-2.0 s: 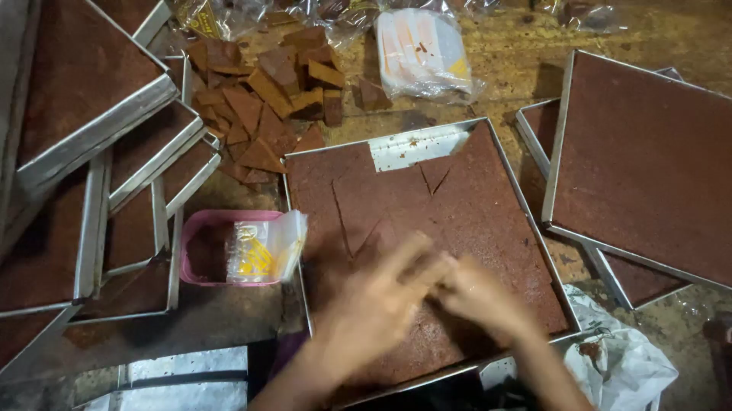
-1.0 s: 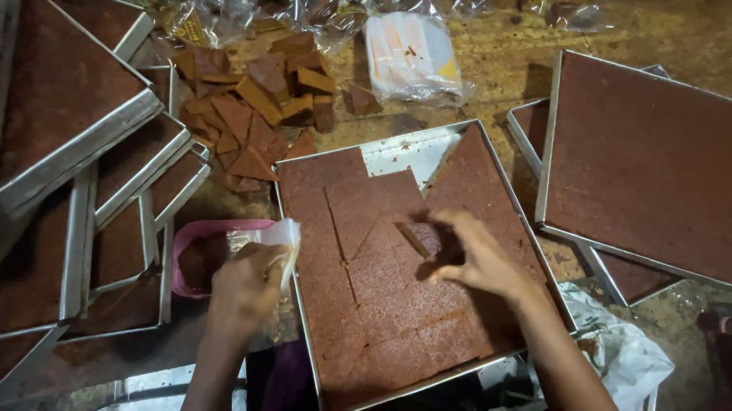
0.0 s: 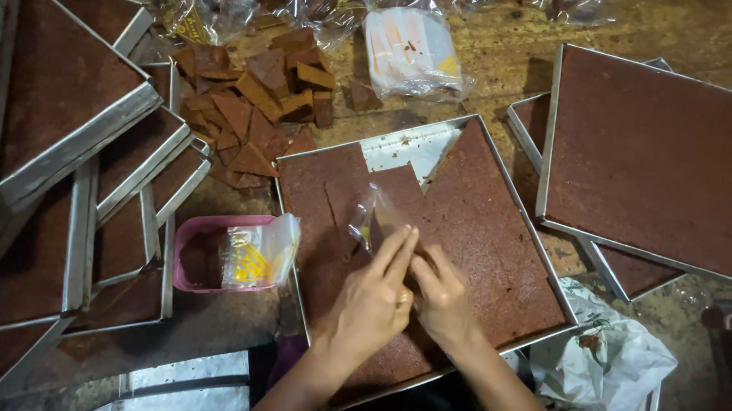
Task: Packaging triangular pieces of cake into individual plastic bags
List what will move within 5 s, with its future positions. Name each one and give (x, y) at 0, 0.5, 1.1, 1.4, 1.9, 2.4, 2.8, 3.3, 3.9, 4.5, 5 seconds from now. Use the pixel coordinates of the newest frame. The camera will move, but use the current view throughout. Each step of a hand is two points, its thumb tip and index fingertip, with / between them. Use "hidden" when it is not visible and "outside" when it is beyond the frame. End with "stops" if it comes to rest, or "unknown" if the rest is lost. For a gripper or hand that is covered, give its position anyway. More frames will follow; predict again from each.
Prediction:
triangular brown cake piece: (395, 234) (458, 249) hidden hidden hidden hidden hidden hidden hidden hidden hidden
clear plastic bag with yellow label: (375, 217) (460, 238) hidden hidden hidden hidden hidden hidden hidden hidden hidden
triangular brown cake piece: (470, 138) (470, 138) (477, 130) (470, 204) (406, 272) (398, 273) (392, 240) hidden hidden hidden hidden
clear plastic bag with yellow label: hidden hidden hidden hidden (322, 203) (331, 205) (380, 219) (462, 21) hidden hidden hidden
triangular brown cake piece: hidden hidden hidden hidden (449, 175) (449, 175) (449, 175) (449, 175) (446, 183) (402, 238) (457, 231)
clear plastic bag with yellow label: hidden hidden hidden hidden hidden hidden hidden hidden hidden (370, 212) (457, 213)
left hand: (400, 291)/(415, 231) (311, 234)/(322, 208) (278, 250)/(282, 248) (269, 251)/(277, 245) (337, 255)/(353, 243) (381, 272)/(363, 223) (403, 291)/(428, 245) (278, 213)/(289, 281) (287, 272)/(295, 228) (396, 277)/(400, 214) (291, 234)/(292, 217)
right hand: (407, 263)/(407, 250) (479, 233)/(462, 228) (486, 148)/(474, 124) (472, 228)/(475, 190) (423, 291)/(424, 257) (410, 290)/(414, 267) (403, 282)/(411, 257) (497, 135)/(488, 99) (458, 200)/(455, 174) (411, 258)/(426, 250) (487, 223)/(475, 215)

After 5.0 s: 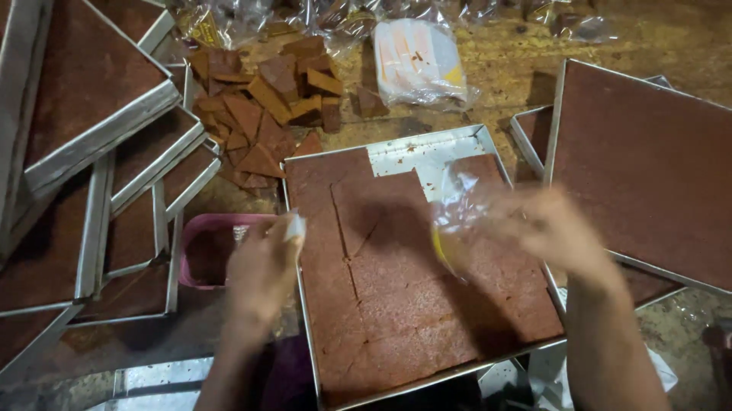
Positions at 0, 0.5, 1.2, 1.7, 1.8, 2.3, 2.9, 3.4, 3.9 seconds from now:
triangular brown cake piece: (472, 173) (469, 170) (411, 263) (411, 279) (447, 294) hidden hidden hidden hidden
clear plastic bag with yellow label: hidden hidden (341, 224) (427, 280) (444, 291) hidden hidden hidden hidden
triangular brown cake piece: (457, 174) (457, 174) (457, 174) (457, 174) (457, 174) (448, 170) (414, 251) (459, 252) hidden
clear plastic bag with yellow label: hidden hidden hidden hidden hidden hidden (341, 219) (455, 245) hidden
left hand: (294, 235)/(296, 218) (285, 250)/(283, 245) (384, 283)/(390, 225) (389, 284)/(418, 248) (326, 233)/(332, 211) (291, 243)/(282, 239) (385, 283)/(390, 219) (338, 238)/(353, 207) (283, 251)/(281, 246)
right hand: (487, 228)/(475, 219) (466, 181)/(478, 156) (405, 279)/(411, 252) (435, 294)/(422, 293) (457, 283)/(457, 285) (456, 177)/(450, 153) (406, 265)/(422, 242) (509, 253)/(497, 266) (475, 206)/(486, 203)

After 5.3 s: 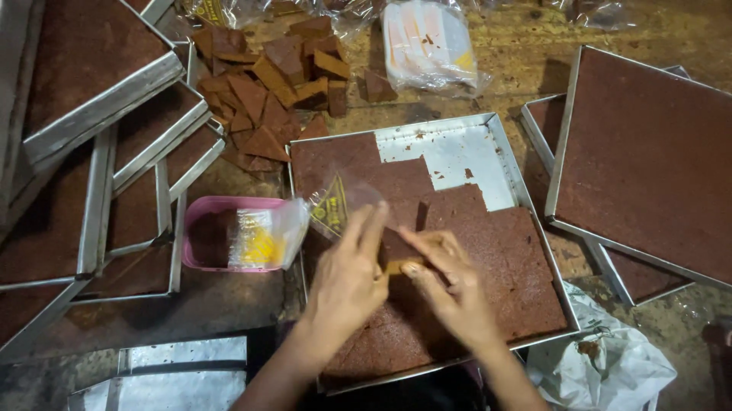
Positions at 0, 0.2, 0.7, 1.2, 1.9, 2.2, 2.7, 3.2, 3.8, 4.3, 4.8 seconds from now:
triangular brown cake piece: (400, 253) (408, 239) (394, 213) (444, 263) hidden hidden hidden hidden hidden hidden hidden
clear plastic bag with yellow label: (343, 205) (360, 204) (382, 202) (444, 267) hidden hidden hidden hidden hidden hidden hidden
triangular brown cake piece: (421, 216) (421, 216) (421, 216) (421, 216) (449, 235) (436, 247) (435, 254) (427, 259) (407, 260) (422, 257) (399, 234)
clear plastic bag with yellow label: hidden hidden hidden hidden hidden hidden hidden hidden (289, 175) (327, 185) (385, 222)
left hand: (384, 270)/(383, 203) (391, 269)/(406, 209) (402, 275)/(422, 218) (307, 231)/(293, 199) (282, 235)/(290, 223) (285, 238)/(287, 225) (283, 229)/(287, 223) (281, 233)/(288, 223) (341, 241)/(344, 221) (352, 232)/(356, 208) (409, 288)/(436, 242)
right hand: (410, 267)/(406, 232) (420, 259)/(425, 254) (398, 277)/(408, 265) (488, 246)/(480, 249) (435, 242)/(446, 231) (420, 256)/(433, 237) (421, 263)/(433, 242) (416, 268)/(427, 247) (411, 269)/(418, 245) (427, 273)/(435, 256) (421, 268)/(408, 265)

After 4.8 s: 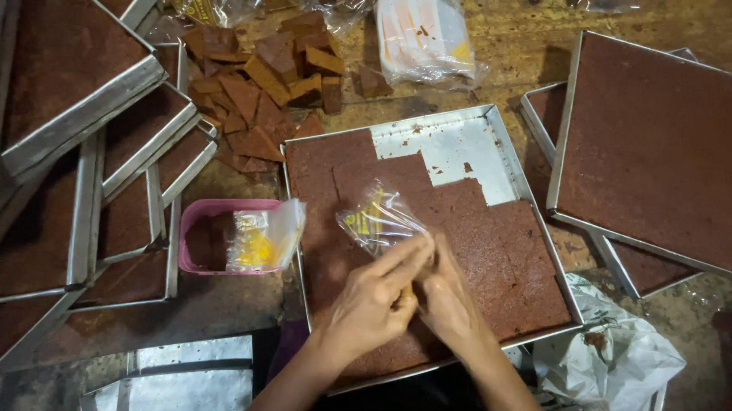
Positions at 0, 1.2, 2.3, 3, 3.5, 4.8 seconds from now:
triangular brown cake piece: (405, 170) (412, 176) (429, 231) (411, 249) (399, 224) hidden
clear plastic bag with yellow label: hidden hidden (275, 232) (350, 213) (382, 214) hidden
triangular brown cake piece: hidden (404, 196) (397, 229) hidden hidden (406, 234)
left hand: (406, 289)/(431, 242) (290, 231)/(282, 237) (271, 219)/(281, 251) (381, 276)/(390, 213) (412, 291)/(436, 241) (284, 228)/(282, 235)
right hand: (418, 268)/(406, 265) (403, 197)/(419, 172) (425, 255)/(439, 227) (413, 266)/(430, 245) (422, 266)/(430, 246) (397, 263)/(419, 233)

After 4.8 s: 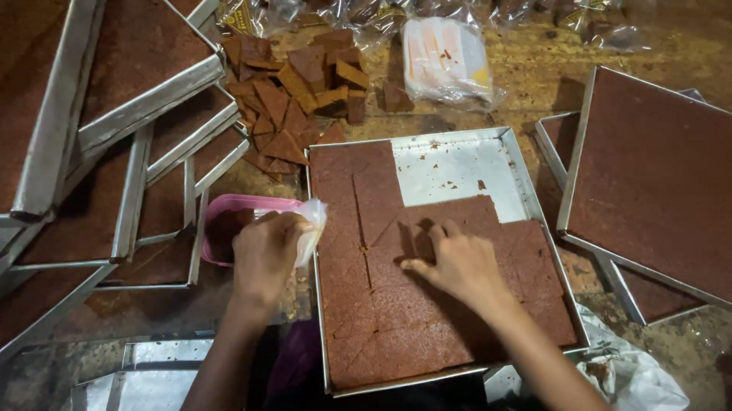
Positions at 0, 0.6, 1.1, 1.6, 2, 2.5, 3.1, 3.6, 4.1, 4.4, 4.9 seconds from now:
triangular brown cake piece: (421, 242) (426, 252) (422, 239) (407, 224) (414, 255) hidden hidden hidden hidden hidden hidden
clear plastic bag with yellow label: hidden (319, 212) (377, 208) (397, 214) (413, 245) hidden hidden hidden hidden hidden hidden
triangular brown cake piece: (381, 160) (381, 160) (381, 160) (381, 160) (381, 160) (388, 162) (403, 230) (404, 239) (395, 217) (401, 233) hidden
clear plastic bag with yellow label: hidden hidden hidden hidden hidden hidden hidden (345, 200) (380, 204) (390, 221) hidden
triangular brown cake piece: (364, 152) (364, 152) (364, 152) (364, 152) (364, 152) (364, 152) (364, 152) (364, 152) (364, 152) (364, 152) (383, 159)
left hand: (305, 227)/(302, 234) (357, 230)/(361, 215) (405, 269)/(421, 210) (416, 282)/(443, 255) (384, 260)/(407, 237) (304, 211)/(307, 220) (304, 243)/(297, 238) (382, 262)/(386, 200) (404, 274)/(429, 227) (405, 296)/(440, 260) (299, 251)/(314, 223)
right hand: (412, 268)/(435, 241) (444, 270)/(448, 244) (430, 249)/(442, 250) (403, 271)/(414, 245) (410, 285)/(400, 282) (372, 148)/(384, 154) (399, 252)/(420, 228) (414, 257)/(428, 243) (405, 262)/(417, 247) (397, 261)/(391, 247) (369, 151)/(384, 152)

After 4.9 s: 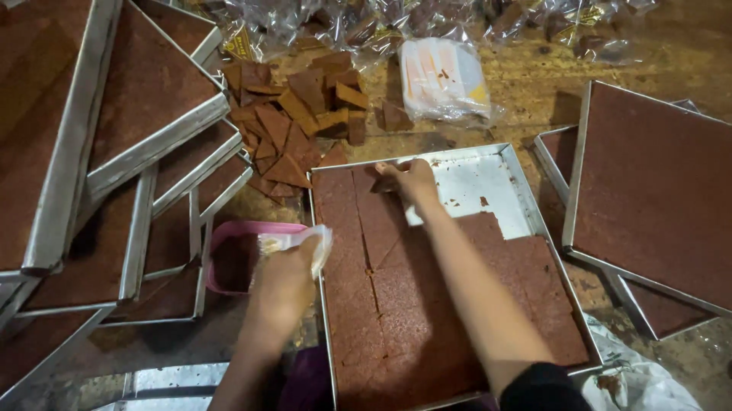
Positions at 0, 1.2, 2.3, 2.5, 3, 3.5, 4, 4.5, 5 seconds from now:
triangular brown cake piece: (383, 179) (407, 242) hidden hidden hidden hidden hidden hidden hidden
clear plastic bag with yellow label: (307, 245) (399, 230) hidden hidden hidden hidden hidden hidden hidden
triangular brown cake piece: (333, 183) (333, 183) (357, 188) (391, 249) (430, 280) (410, 249) (448, 337) hidden hidden
clear plastic bag with yellow label: hidden hidden hidden hidden (319, 236) (390, 231) (452, 335) hidden hidden
triangular brown cake piece: hidden hidden hidden hidden (415, 271) (415, 271) (415, 271) (421, 273) (434, 281)
left hand: (302, 276)/(316, 246) (415, 308)/(435, 258) (293, 263)/(303, 245) (305, 259)/(294, 255) (308, 271)/(331, 237) (425, 307)/(438, 253) (369, 274)/(381, 243) (310, 263)/(306, 255) (295, 272)/(293, 267)
right hand: (369, 171)/(384, 171) (430, 244)/(439, 216) (361, 181)/(360, 162) (399, 257)/(395, 233) (452, 294)/(456, 269) (419, 291)/(425, 276) (471, 350)/(489, 365) (452, 289)/(407, 264) (452, 305)/(437, 269)

